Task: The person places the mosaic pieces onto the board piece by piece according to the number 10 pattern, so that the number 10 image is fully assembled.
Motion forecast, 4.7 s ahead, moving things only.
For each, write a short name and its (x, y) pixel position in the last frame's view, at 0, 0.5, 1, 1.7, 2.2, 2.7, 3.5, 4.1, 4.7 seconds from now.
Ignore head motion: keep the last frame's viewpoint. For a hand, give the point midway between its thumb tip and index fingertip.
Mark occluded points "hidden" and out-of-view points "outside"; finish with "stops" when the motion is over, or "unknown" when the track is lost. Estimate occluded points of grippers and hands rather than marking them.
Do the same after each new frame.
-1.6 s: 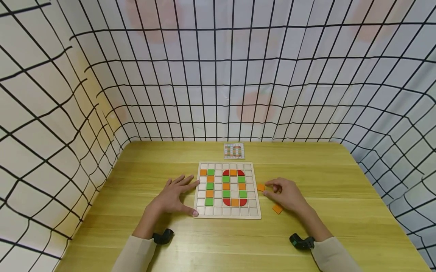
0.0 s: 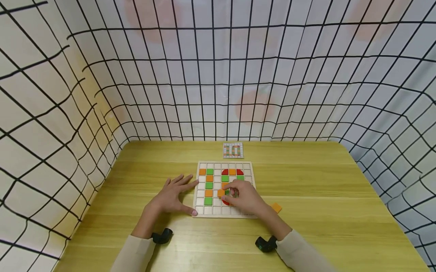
orange square mosaic tile: (221, 193) (205, 199) (200, 201) stops
orange square mosaic tile: (277, 208) (277, 208) (277, 208) (277, 208) (277, 208) (277, 208) (277, 205) (257, 201) hidden
right hand: (226, 194) (209, 200) (203, 201) (213, 198) (250, 195) (271, 203) (279, 206) (259, 203) unknown

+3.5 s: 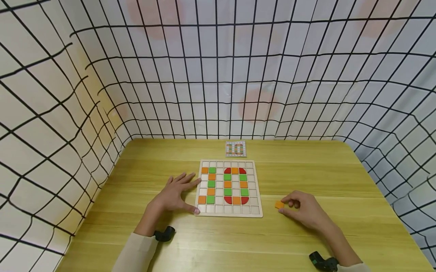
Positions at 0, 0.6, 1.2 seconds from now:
orange square mosaic tile: (279, 205) (260, 200) hidden
right hand: (282, 206) (262, 203) unknown

